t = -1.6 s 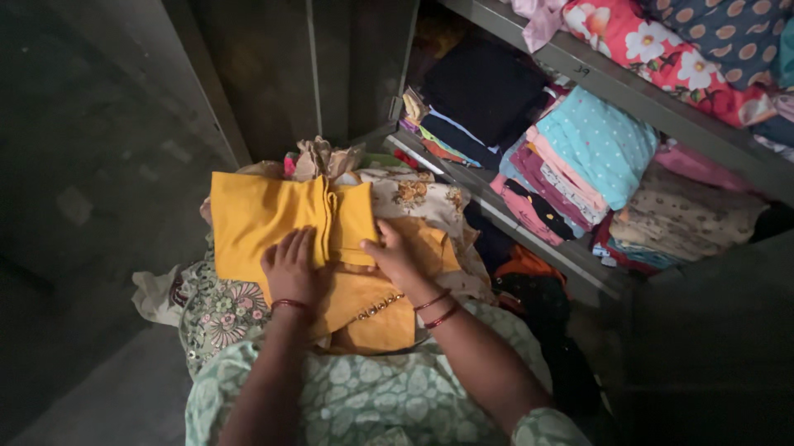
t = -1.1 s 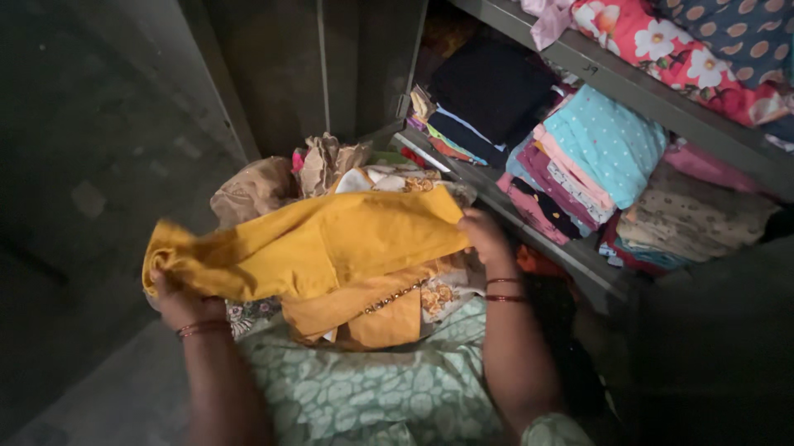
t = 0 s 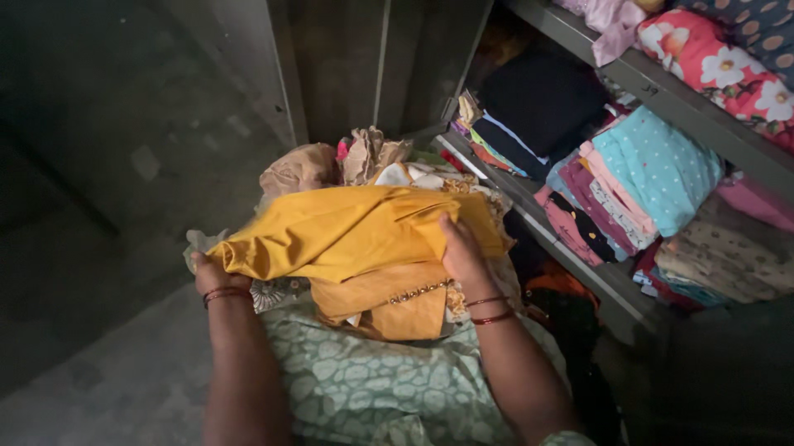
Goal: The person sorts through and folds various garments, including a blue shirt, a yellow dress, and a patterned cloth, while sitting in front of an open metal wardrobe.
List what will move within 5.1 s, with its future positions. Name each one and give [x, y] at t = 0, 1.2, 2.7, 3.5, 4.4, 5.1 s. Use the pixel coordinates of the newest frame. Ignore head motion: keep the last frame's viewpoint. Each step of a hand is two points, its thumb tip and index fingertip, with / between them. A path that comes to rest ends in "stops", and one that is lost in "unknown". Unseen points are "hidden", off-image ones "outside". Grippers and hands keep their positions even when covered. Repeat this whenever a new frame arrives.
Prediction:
bright yellow garment: [341, 234] [345, 238] [344, 241] [358, 239] [358, 236] [351, 240]
left hand: [196, 247]/[223, 227] [200, 259]/[209, 248] [214, 260]/[213, 251] [330, 264]/[325, 231] [324, 268]/[318, 237] [316, 259]/[308, 223]

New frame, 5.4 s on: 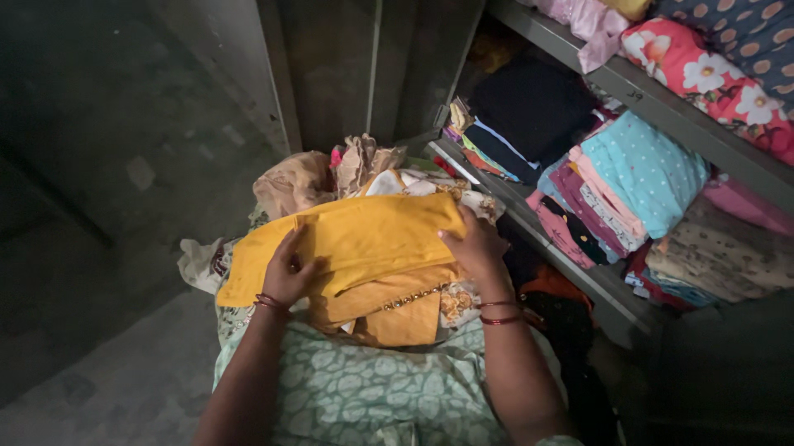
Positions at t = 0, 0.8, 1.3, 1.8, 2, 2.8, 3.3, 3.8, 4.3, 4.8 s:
bright yellow garment: [347, 244] [352, 239] [359, 246] [314, 254] [315, 254] [382, 266] [392, 259] [386, 259] [379, 262] [376, 261]
left hand: [318, 263]/[303, 227] [309, 255]/[306, 235] [262, 259]/[251, 275] [249, 252]/[238, 253] [254, 252]/[244, 252] [333, 280]/[304, 234] [330, 277]/[308, 233] [322, 267]/[310, 232] [328, 271]/[308, 234] [334, 251]/[298, 213]
right hand: [440, 234]/[458, 205] [477, 228]/[466, 222] [498, 226]/[492, 221] [366, 255]/[355, 225] [365, 263]/[368, 231] [414, 241]/[407, 226] [339, 308]/[344, 276] [335, 280]/[332, 260] [367, 262]/[379, 227] [372, 254]/[377, 228]

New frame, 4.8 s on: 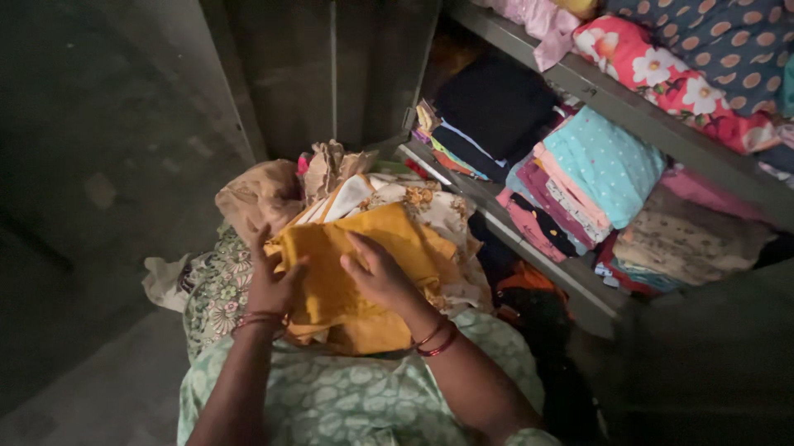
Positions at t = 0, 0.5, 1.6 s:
bright yellow garment: [352, 265] [378, 251] [387, 250]
left hand: [309, 258]/[271, 221] [348, 226]/[330, 204] [302, 269]/[292, 270]
right hand: [347, 258]/[352, 232] [396, 238]/[397, 204] [389, 253]/[386, 223]

